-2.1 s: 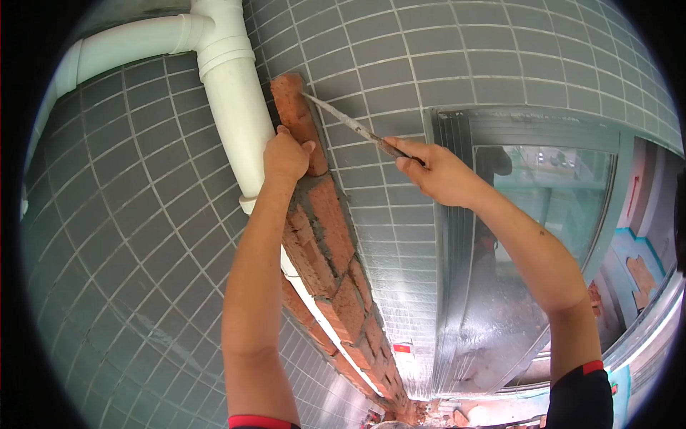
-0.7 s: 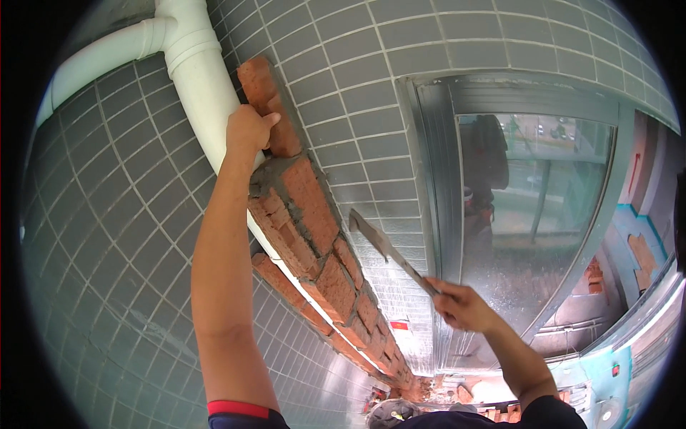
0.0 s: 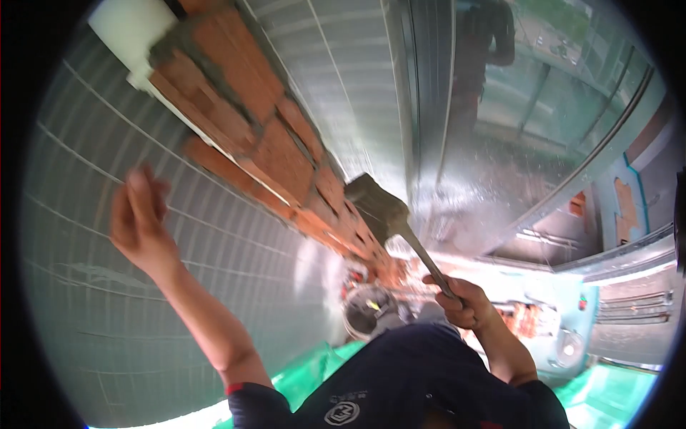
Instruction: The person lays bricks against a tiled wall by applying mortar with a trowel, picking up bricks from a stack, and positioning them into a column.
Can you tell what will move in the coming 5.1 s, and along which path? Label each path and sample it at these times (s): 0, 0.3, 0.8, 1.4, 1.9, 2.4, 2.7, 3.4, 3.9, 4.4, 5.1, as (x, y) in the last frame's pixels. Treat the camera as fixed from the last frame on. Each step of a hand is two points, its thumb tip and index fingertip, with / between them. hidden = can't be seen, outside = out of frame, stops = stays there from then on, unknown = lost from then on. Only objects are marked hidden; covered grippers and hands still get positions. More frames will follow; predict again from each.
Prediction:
metal bricklaying trowel: (403, 227) (392, 280) (380, 334) (483, 327) (466, 357) (471, 361) (468, 354) (475, 289) (465, 274) (447, 289) (441, 285)
red clay brick: hidden hidden (467, 321) (467, 321) (467, 321) (470, 321) (472, 311) (454, 283) (424, 275) (422, 285) (418, 301)
left hand: (138, 172)/(150, 168) (354, 360)/(355, 361) (382, 395)/(383, 398) (418, 314)/(412, 320) (466, 320)/(459, 309) (463, 317)/(464, 304) (458, 307)/(456, 294) (422, 268)/(437, 273) (402, 265)/(420, 268) (401, 278)/(421, 274) (396, 295)/(416, 292)
right hand: (455, 280)/(426, 280) (434, 305)/(420, 311) (393, 338)/(405, 344) (472, 343)/(475, 352) (453, 357)/(453, 362) (457, 359)/(455, 359) (459, 355)/(450, 348) (463, 323)/(447, 320) (478, 320)/(479, 323) (483, 311)/(487, 311) (481, 308)/(483, 308)

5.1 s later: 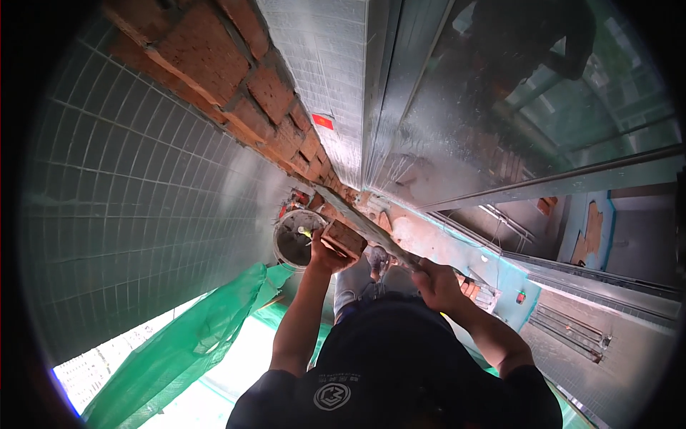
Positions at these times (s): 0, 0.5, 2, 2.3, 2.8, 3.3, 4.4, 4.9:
metal bricklaying trowel: (373, 231) (355, 231) (354, 245) (348, 239) (347, 244) (363, 236) (383, 230) (280, 100)
red clay brick: (343, 240) (341, 242) (342, 248) (338, 248) (341, 240) (330, 241) (324, 225) (203, 194)
left hand: (322, 225)/(347, 228) (323, 223)/(345, 224) (324, 233)/(345, 232) (321, 230)/(342, 230) (323, 226)/(346, 222) (309, 228)/(332, 221) (297, 226)/(318, 210) (216, 266)/(148, 217)
right hand: (413, 275)/(415, 275) (403, 276)/(406, 277) (389, 274)/(398, 276) (391, 278)/(400, 279) (390, 283)/(400, 286) (398, 279)/(400, 281) (406, 272)/(407, 260) (295, 274)/(309, 212)

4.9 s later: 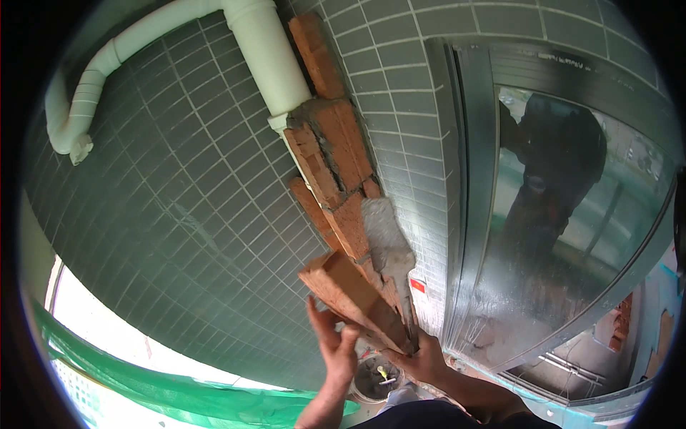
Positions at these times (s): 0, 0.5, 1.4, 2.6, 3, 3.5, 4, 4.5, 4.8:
metal bricklaying trowel: (397, 268) (419, 260) (466, 355) (447, 356) (443, 357) (443, 358) (460, 364) (451, 347) (446, 336)
red clay brick: (354, 300) (255, 171) (283, 61) (286, 64) (285, 65) (303, 81) (305, 72) (268, 203) (326, 295)
left hand: (356, 328)/(312, 300) (250, 184)/(235, 166) (284, 55)/(271, 57) (289, 63)/(272, 62) (290, 64)/(273, 65) (288, 59)/(273, 55) (272, 46)/(264, 46) (242, 213)/(260, 194) (314, 294)/(326, 290)
right hand: (384, 356)/(399, 330) (402, 339)/(409, 329) (444, 390)/(451, 398) (424, 390)/(432, 398) (422, 391)/(428, 397) (426, 393)/(434, 400) (443, 398)/(449, 406) (434, 386)/(441, 395) (450, 374)/(446, 387)

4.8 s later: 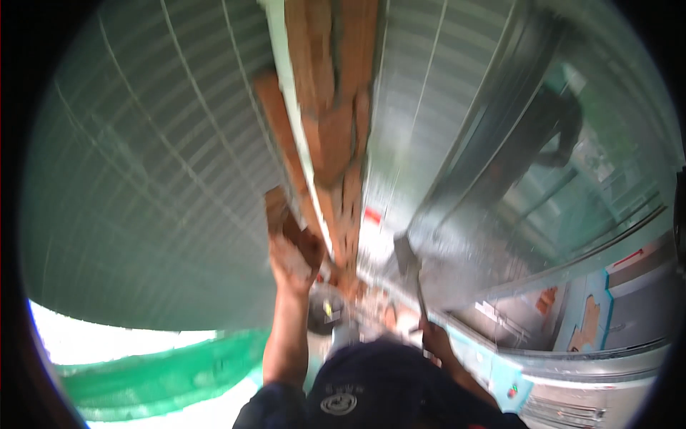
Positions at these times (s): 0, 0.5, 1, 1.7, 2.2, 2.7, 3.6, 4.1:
metal bricklaying trowel: (415, 279) (376, 269) (375, 266) (384, 317) (395, 321) (400, 322) (399, 321) (393, 323)
red clay brick: (292, 231) (324, 281) (304, 279) (297, 287) (311, 287) (323, 285) (318, 287) (316, 285)
left hand: (276, 231)/(291, 224) (326, 278)/(335, 273) (304, 266)/(330, 255) (296, 272)/(312, 264) (310, 277)/(323, 272) stops
right hand: (422, 321)/(416, 333) (409, 319)/(409, 325) (401, 319)/(404, 323) (426, 341)/(430, 343) (438, 349)/(438, 347) (436, 344)/(437, 349) (437, 343)/(440, 350) (428, 345)/(426, 345)

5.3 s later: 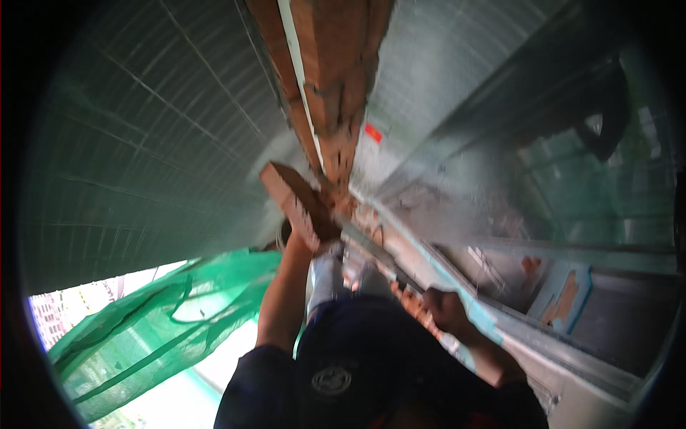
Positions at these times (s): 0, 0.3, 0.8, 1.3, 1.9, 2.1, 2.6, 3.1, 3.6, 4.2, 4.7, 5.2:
metal bricklaying trowel: (384, 257) (388, 256) (426, 270) (394, 258) (400, 263) (402, 261) (398, 270) (395, 258) (429, 270) (406, 259) (396, 269) (400, 266)
red clay brick: (300, 206) (316, 197) (318, 195) (320, 197) (320, 193) (317, 197) (318, 198) (321, 199) (318, 199) (321, 199) (325, 199) (321, 205)
left hand: (304, 198)/(317, 196) (318, 187)/(331, 186) (317, 185)/(331, 184) (323, 183)/(335, 183) (321, 183)/(336, 182) (318, 187)/(333, 187) (323, 189)/(334, 186) (322, 185)/(334, 186) (322, 188)/(334, 189) (325, 192)/(337, 189) (330, 191)/(341, 190) (322, 189)/(334, 190)
right hand: (424, 297)/(416, 294) (425, 291)/(427, 295) (438, 296)/(436, 303) (426, 285)/(426, 292) (426, 294)/(424, 299) (432, 294)/(431, 307) (424, 296)/(423, 300) (427, 281)/(426, 292) (437, 298)/(433, 298) (436, 298)/(435, 309) (428, 299)/(430, 305) (424, 294)/(429, 303)

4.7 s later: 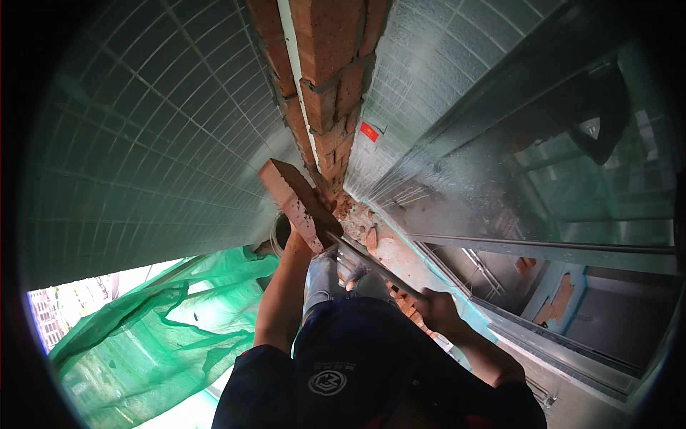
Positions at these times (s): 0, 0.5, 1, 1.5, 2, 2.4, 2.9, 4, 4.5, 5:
metal bricklaying trowel: (382, 270) (386, 265) (335, 252) (308, 239) (300, 232) (300, 230) (300, 217) (289, 212) (317, 231) (306, 235)
red clay brick: (301, 205) (298, 210) (251, 288) (289, 331) (295, 325) (286, 306) (272, 267) (259, 238) (238, 285) (279, 325)
left hand: (306, 196)/(317, 193) (298, 194)/(310, 193) (238, 277)/(253, 264) (268, 335)/(281, 328) (271, 327)/(285, 321) (263, 306)/(283, 295) (244, 263)/(271, 254) (220, 223)/(264, 208) (226, 279)/(240, 270) (270, 319)/(287, 314)
right hand: (418, 299)/(420, 304) (414, 292)/(420, 300) (364, 264)/(372, 274) (313, 244)/(317, 251) (307, 234)/(317, 243) (324, 236)/(334, 248) (347, 234)/(351, 234) (347, 245)/(354, 239) (355, 243)/(362, 241) (309, 242)/(313, 252)

